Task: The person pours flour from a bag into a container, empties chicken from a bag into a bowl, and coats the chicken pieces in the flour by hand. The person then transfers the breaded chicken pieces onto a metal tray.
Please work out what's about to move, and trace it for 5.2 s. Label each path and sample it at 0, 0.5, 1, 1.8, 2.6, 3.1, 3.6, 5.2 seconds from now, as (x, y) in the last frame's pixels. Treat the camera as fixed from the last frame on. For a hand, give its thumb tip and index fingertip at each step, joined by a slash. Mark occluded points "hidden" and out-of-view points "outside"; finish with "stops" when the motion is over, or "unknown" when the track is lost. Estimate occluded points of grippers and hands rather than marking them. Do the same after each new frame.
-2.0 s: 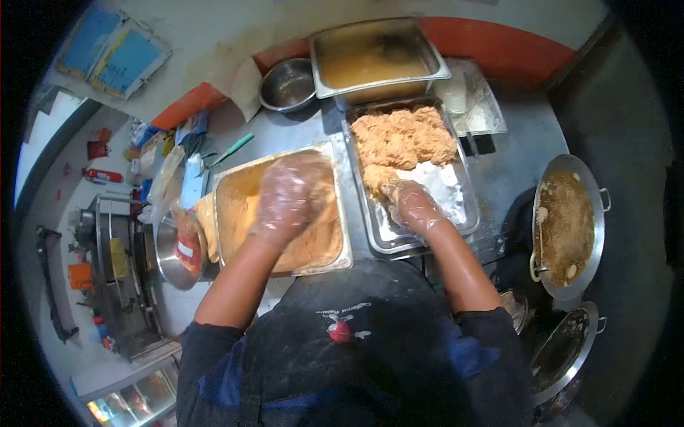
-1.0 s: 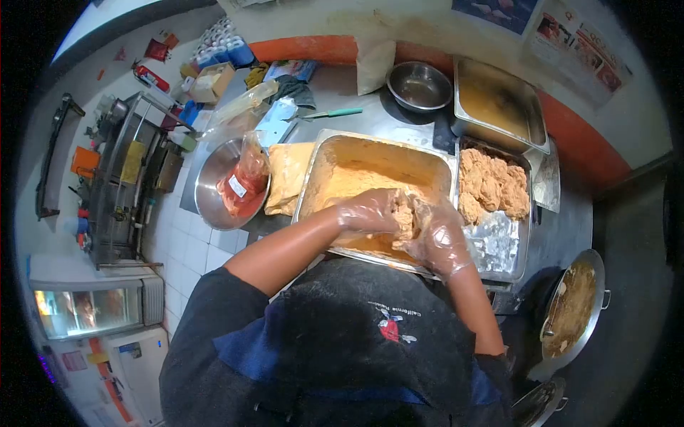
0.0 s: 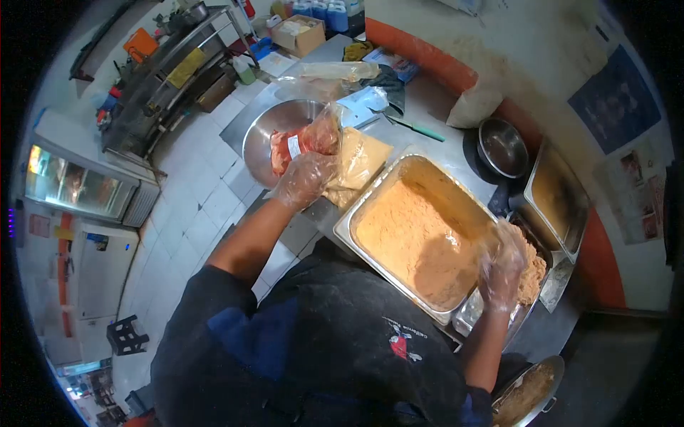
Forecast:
green-handled knife: (419, 130) (408, 123) (443, 118) (406, 219) (379, 134) (368, 108) (359, 100) (369, 80)
clear plastic bag of flour: (357, 165) (357, 165) (357, 152) (360, 115) (359, 125) (357, 128) (352, 116) (338, 125)
left hand: (328, 178)/(334, 170) (312, 168)/(317, 165) (347, 184)/(346, 183) (358, 99)/(348, 98) (355, 123)/(347, 107) (358, 114)/(352, 112) (347, 98)/(345, 100) (346, 74)/(350, 74)
right hand: (485, 244)/(497, 226) (420, 130)/(422, 124) (443, 138)/(451, 131) (395, 237)/(405, 228) (392, 175)/(396, 159) (386, 145)/(392, 143) (389, 144)/(378, 117) (350, 131)/(354, 104)

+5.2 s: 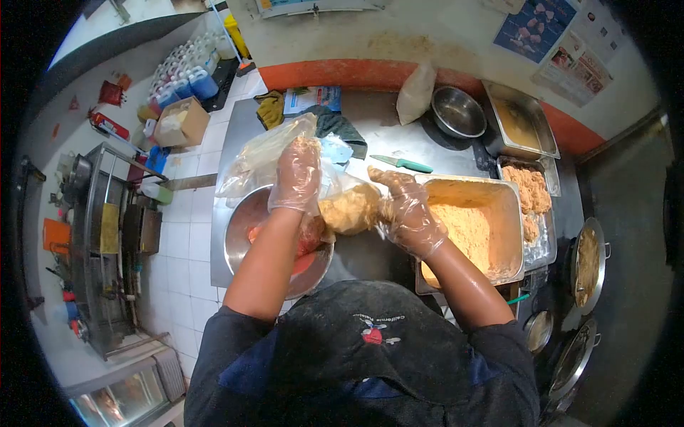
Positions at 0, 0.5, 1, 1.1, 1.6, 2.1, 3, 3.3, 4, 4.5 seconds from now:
clear plastic bag of flour: (348, 208) (371, 205) (448, 269) (464, 286) (441, 302) (465, 276) (467, 277) (478, 276) (479, 268) (415, 199)
left hand: (313, 150)/(314, 147) (361, 192)/(357, 195) (468, 218)/(498, 189) (488, 235)/(511, 211) (458, 219)/(440, 209) (470, 196)/(461, 189) (470, 213)/(460, 203) (462, 243)/(464, 235) (494, 230)/(497, 219) (421, 117)/(426, 115)
right hand: (372, 209)/(365, 183) (391, 196)/(392, 182) (475, 263)/(423, 223) (477, 308)/(444, 252) (486, 290)/(449, 296) (519, 266)/(484, 267) (495, 292)/(471, 287) (485, 312)/(490, 280) (462, 294)/(489, 274) (408, 228)/(438, 207)

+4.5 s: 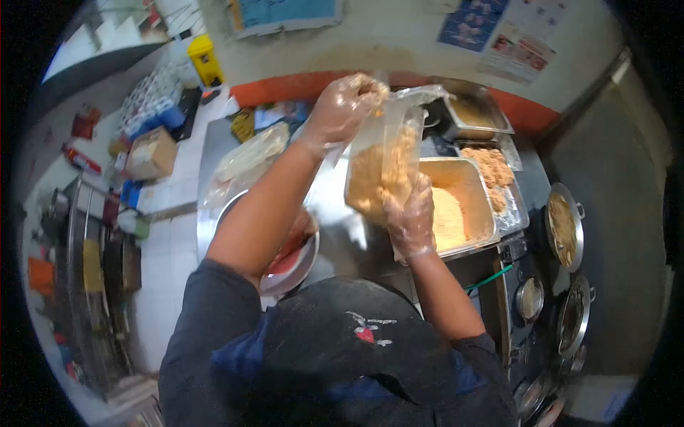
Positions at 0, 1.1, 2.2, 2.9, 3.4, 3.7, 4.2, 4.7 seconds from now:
green-handled knife: hidden hidden (366, 150) (287, 208) (265, 203) (251, 193) (333, 223) (330, 252)
clear plastic bag of flour: (385, 165) (335, 174) stops
labelled plastic chicken bag: (298, 233) (298, 233) (258, 217) (256, 208) (265, 228) (274, 216) (257, 230) (268, 228)
left hand: (380, 98)/(383, 97) (291, 194)/(291, 195) (249, 202)/(241, 193) (230, 187)/(231, 176) (253, 210)/(249, 202) (265, 226)/(262, 221) (244, 228)/(241, 224) (248, 227)/(245, 217)
right hand: (383, 196)/(406, 173) (383, 154)/(385, 154) (380, 153)/(381, 151) (331, 231)/(326, 218) (284, 214)/(285, 208) (283, 208)/(280, 202) (344, 230)/(344, 227) (254, 245)/(252, 221)

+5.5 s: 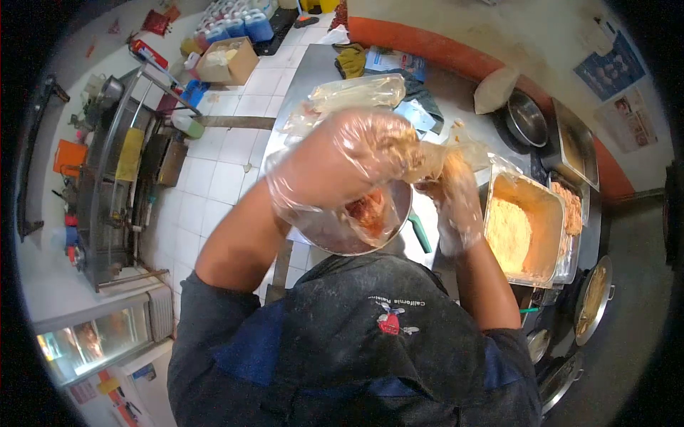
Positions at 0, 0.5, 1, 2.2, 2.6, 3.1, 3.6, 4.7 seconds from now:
labelled plastic chicken bag: (372, 203) (380, 190) (371, 180) (359, 167) (346, 165) (348, 194) (340, 89) (338, 90)
left hand: (408, 161)/(413, 147) (416, 132)/(438, 96) (329, 170)/(330, 153) (288, 194)/(288, 191) (301, 204)/(298, 200) (325, 191)/(320, 163) (312, 86)/(308, 78) (328, 210)/(328, 188)
right hand: (436, 169)/(424, 165) (416, 159)/(397, 156) (369, 143)/(387, 136) (365, 112)/(359, 98) (336, 135)/(325, 125) (362, 206)/(348, 188) (418, 232)/(425, 197) (378, 183)/(375, 177)

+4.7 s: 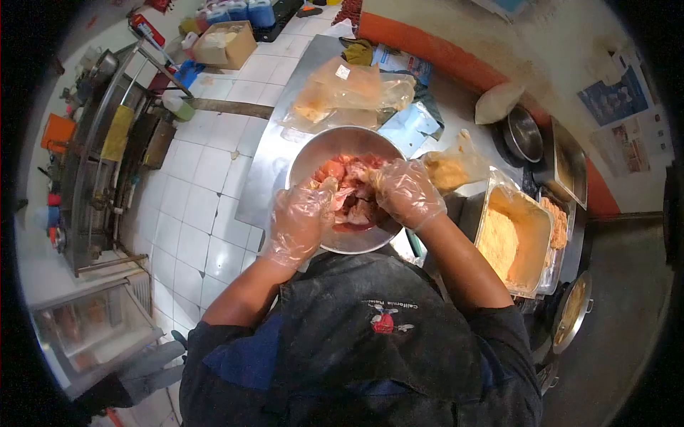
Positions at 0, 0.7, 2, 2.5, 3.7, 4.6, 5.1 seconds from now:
raw chicken piece: hidden (347, 202) (352, 200) (507, 242) (507, 248) stops
raw chicken piece: hidden hidden (337, 187) hidden (491, 226) stops
raw chicken piece: hidden hidden hidden hidden hidden (404, 190) (402, 220)
left hand: (329, 209)/(331, 187) (355, 219)/(352, 207) (342, 209)/(338, 201) (505, 251)/(515, 214) (375, 214)/(377, 200) (373, 229)/(378, 220) (378, 229)/(384, 219)
right hand: (380, 185)/(378, 179) (379, 197)/(376, 194) (374, 219)/(371, 209) (542, 277)/(548, 258) (405, 207)/(407, 202) (422, 210)/(420, 206) (421, 241)/(425, 243)

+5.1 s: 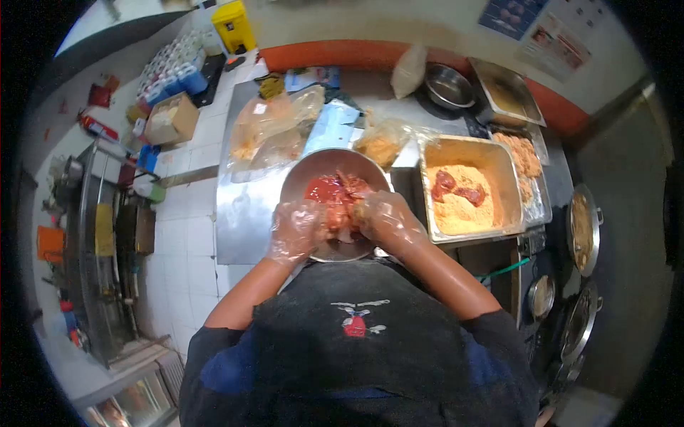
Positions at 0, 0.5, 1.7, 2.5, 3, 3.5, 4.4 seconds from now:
raw chicken piece: (358, 211) (454, 186) (451, 190) (451, 190) (451, 190) hidden hidden
raw chicken piece: (333, 218) (416, 200) (462, 209) stops
raw chicken piece: hidden hidden (352, 198) (352, 207) (351, 208) (469, 185) (469, 187)
raw chicken piece: hidden hidden hidden (335, 217) (330, 221) (448, 185) (444, 184)
left hand: (322, 222)/(323, 211) (413, 190)/(408, 169) (341, 208)/(330, 194) (333, 213)/(331, 202) (329, 235)/(330, 222) (425, 176)/(416, 159) (341, 234)/(338, 222)
right hand: (363, 218)/(367, 218) (508, 188)/(505, 172) (368, 187)/(366, 180) (374, 213)/(369, 201) (355, 228)/(362, 209) (503, 178)/(512, 153) (354, 226)/(354, 223)

